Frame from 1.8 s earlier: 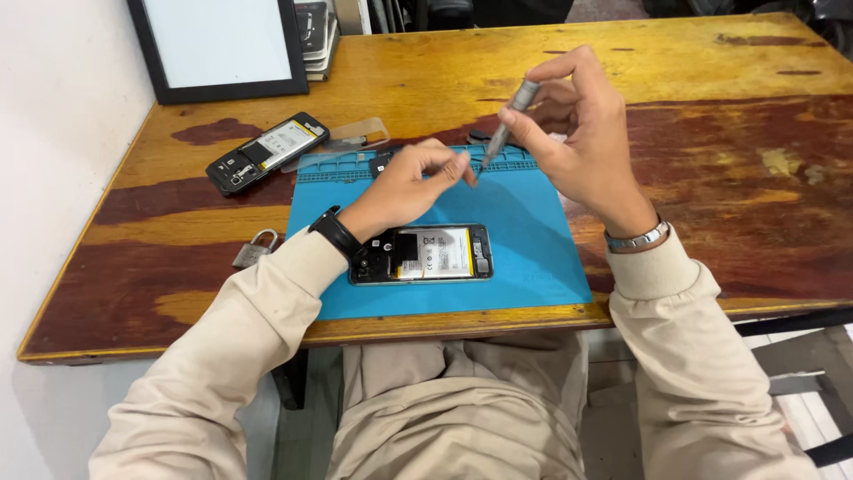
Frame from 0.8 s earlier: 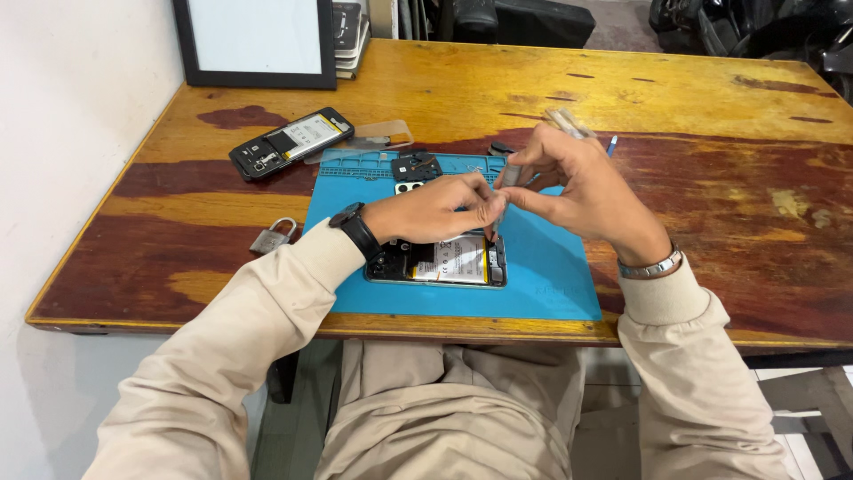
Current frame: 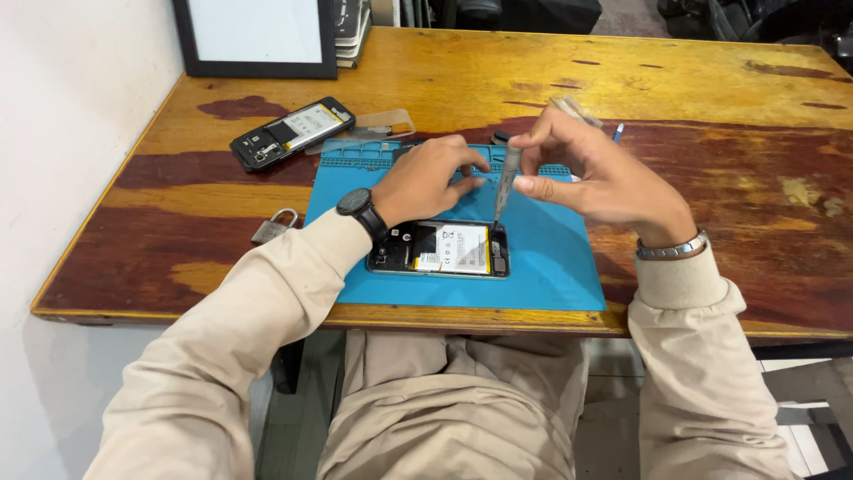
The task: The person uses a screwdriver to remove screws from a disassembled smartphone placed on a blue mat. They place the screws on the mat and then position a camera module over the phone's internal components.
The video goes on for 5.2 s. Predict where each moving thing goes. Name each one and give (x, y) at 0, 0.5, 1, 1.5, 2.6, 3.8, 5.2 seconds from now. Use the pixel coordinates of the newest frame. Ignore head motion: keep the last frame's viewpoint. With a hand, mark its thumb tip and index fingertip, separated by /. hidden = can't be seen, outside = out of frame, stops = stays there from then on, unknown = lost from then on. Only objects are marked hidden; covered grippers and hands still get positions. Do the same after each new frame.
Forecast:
silver precision screwdriver: (507, 180) (506, 179) (503, 180) (509, 178) (517, 179) (516, 186) (548, 114)
left hand: (481, 185)/(484, 171) (492, 194)/(491, 182) (491, 181)/(485, 176) (497, 181)/(490, 177) (495, 179)/(483, 172) (497, 165)/(482, 161) (485, 168)/(486, 161)
right hand: (516, 191)/(531, 163) (514, 202)/(523, 158) (512, 211)/(509, 158) (511, 187)/(523, 148) (518, 183)/(528, 145) (525, 199)/(526, 163) (556, 108)/(596, 81)

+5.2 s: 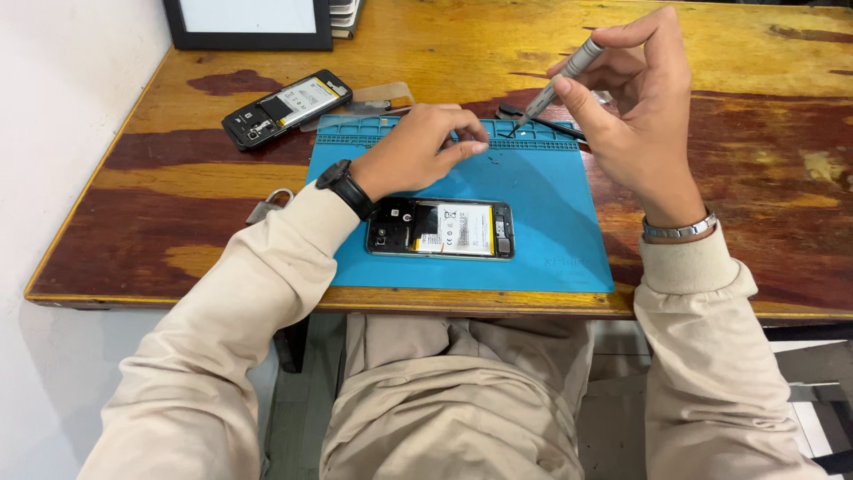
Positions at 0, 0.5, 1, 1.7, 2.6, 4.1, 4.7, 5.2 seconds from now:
silver precision screwdriver: (552, 89) (565, 75) (577, 73) (543, 87) (535, 93) (539, 89) stops
left hand: (485, 148)/(486, 141) (516, 184)/(515, 178) (494, 156)/(478, 147) (486, 122)/(489, 145) stops
right hand: (560, 82)/(604, 52) (576, 67)/(621, 37) (586, 65)/(638, 36) (551, 80)/(596, 55) (550, 87)/(592, 68) (552, 82)/(596, 58) stops

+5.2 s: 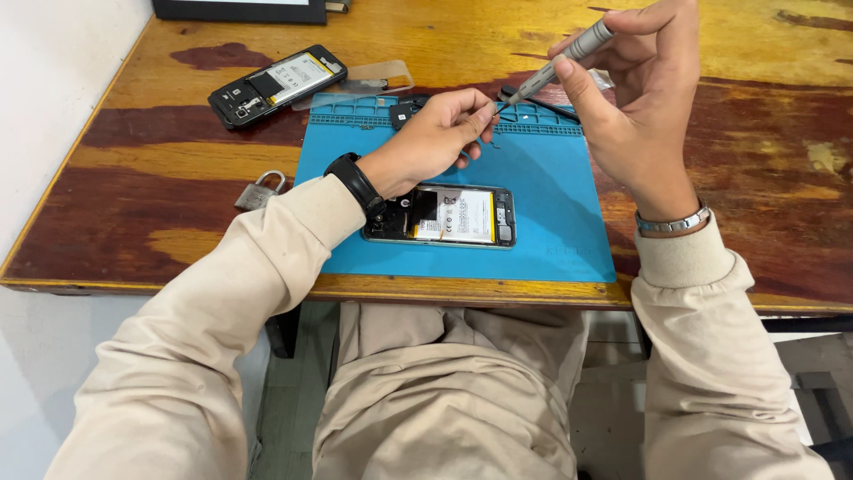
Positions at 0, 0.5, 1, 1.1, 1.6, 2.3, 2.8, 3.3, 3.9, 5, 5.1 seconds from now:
silver precision screwdriver: (549, 71) (552, 72) (550, 78) (548, 87) (521, 132) (519, 142) (521, 139) stops
left hand: (492, 112)/(496, 129) (495, 113)/(495, 133) (498, 116)/(499, 143) (495, 107)/(498, 153) (510, 134)/(496, 189) (512, 138)/(494, 193) (512, 140)/(495, 191) (512, 143)/(496, 191) (513, 151)/(495, 195) (514, 169)/(497, 194) (508, 189)/(495, 188)
right hand: (564, 65)/(615, 38) (564, 66)/(614, 39) (563, 70)/(605, 43) (555, 79)/(596, 50) (522, 126)/(546, 86) (521, 138)/(542, 100) (525, 136)/(541, 96) stops

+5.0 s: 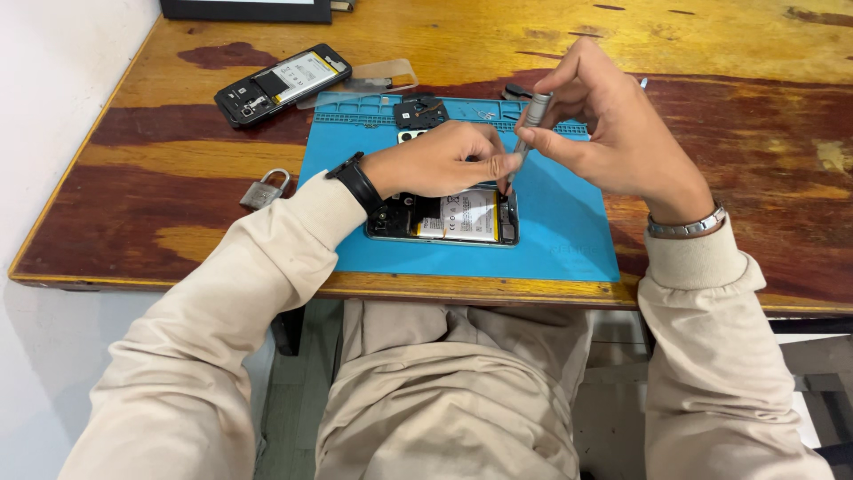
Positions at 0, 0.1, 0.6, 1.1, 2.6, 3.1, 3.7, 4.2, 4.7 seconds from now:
silver precision screwdriver: (526, 139) (529, 137) (530, 133) (542, 117) (532, 127) (539, 113) (555, 86) (547, 92) (546, 92)
left hand: (517, 168)/(500, 193) (511, 189)/(497, 188) (499, 199)/(496, 191) (501, 194)/(495, 184) (496, 192)/(494, 181) (497, 178)/(498, 170) (489, 139)/(489, 150) stops
right hand: (527, 137)/(544, 96) (529, 134)/(550, 95) (534, 122)/(565, 84) (548, 102)/(586, 64) (537, 119)/(572, 82) (546, 102)/(590, 70) (573, 76)/(628, 44) (560, 80)/(620, 51) (565, 83)/(618, 55)

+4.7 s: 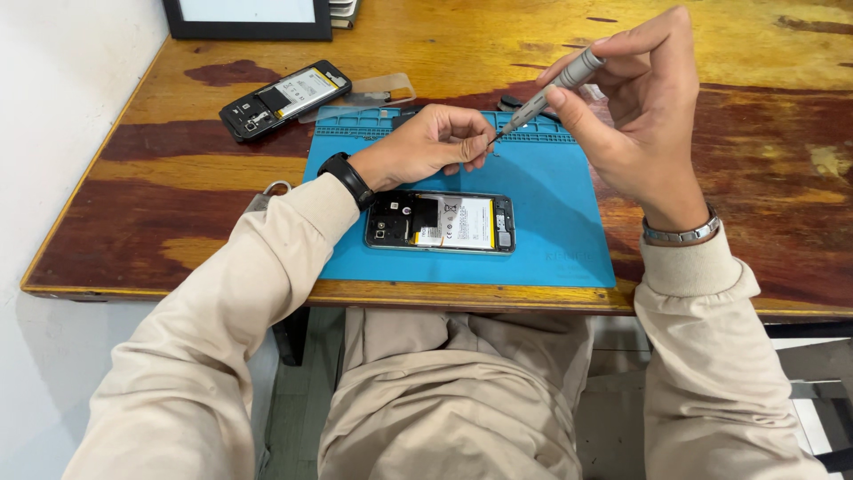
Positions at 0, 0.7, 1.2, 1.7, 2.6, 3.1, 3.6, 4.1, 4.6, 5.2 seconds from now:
silver precision screwdriver: (540, 100) (537, 117) (521, 144) (512, 152) (518, 149) (521, 148) (523, 143) stops
left hand: (490, 144)/(487, 155) (501, 158)/(499, 176) (505, 177)/(495, 200) (506, 176)/(490, 200) (506, 173)/(495, 198) (508, 177)/(496, 201) (497, 209)/(496, 200) (492, 213)/(488, 195) (493, 211)/(487, 195) (495, 205)/(490, 191)
right hand: (558, 91)/(609, 63) (540, 104)/(580, 75) (519, 141)/(539, 102) (512, 148)/(534, 109) (523, 143)/(542, 104) (522, 144)/(543, 104) (526, 138)/(552, 98) (531, 130)/(566, 95) (527, 139)/(558, 97) (530, 132)/(562, 96)

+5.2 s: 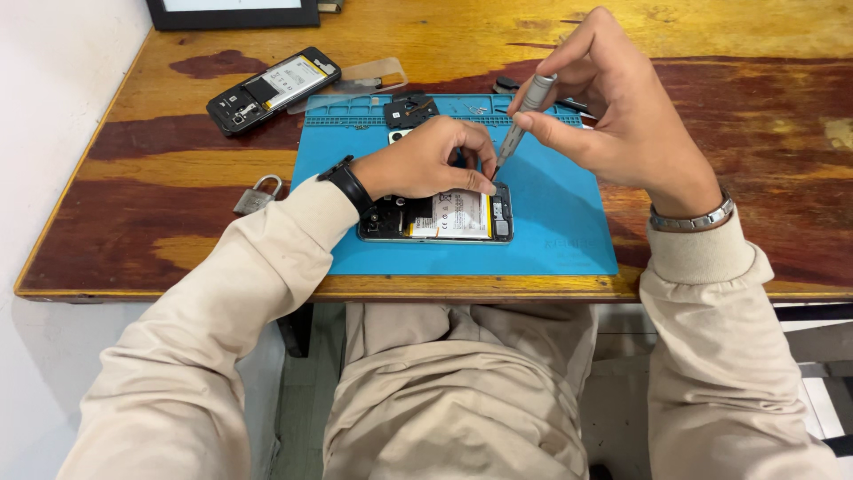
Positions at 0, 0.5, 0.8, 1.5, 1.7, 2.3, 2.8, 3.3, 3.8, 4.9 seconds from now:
silver precision screwdriver: (518, 127) (522, 116) (525, 116) (513, 136) (512, 136) (512, 140) (511, 143) (502, 141) (500, 150) (513, 131)
left hand: (492, 195)/(486, 181) (496, 183)/(486, 173) (497, 182)/(489, 174) (493, 143)/(492, 189) (493, 142)/(492, 190) (494, 144)/(492, 190) (495, 152)/(493, 178) (495, 139)/(479, 165) (471, 108)/(499, 159) (475, 109)/(502, 161)
right hand: (525, 118)/(557, 79) (527, 107)/(568, 73) (527, 105)/(566, 73) (516, 129)/(536, 86) (515, 129)/(535, 84) (514, 133)/(536, 89) (515, 142)/(541, 104) (514, 160)/(535, 128) (521, 171)/(531, 136) (521, 129)/(535, 83)

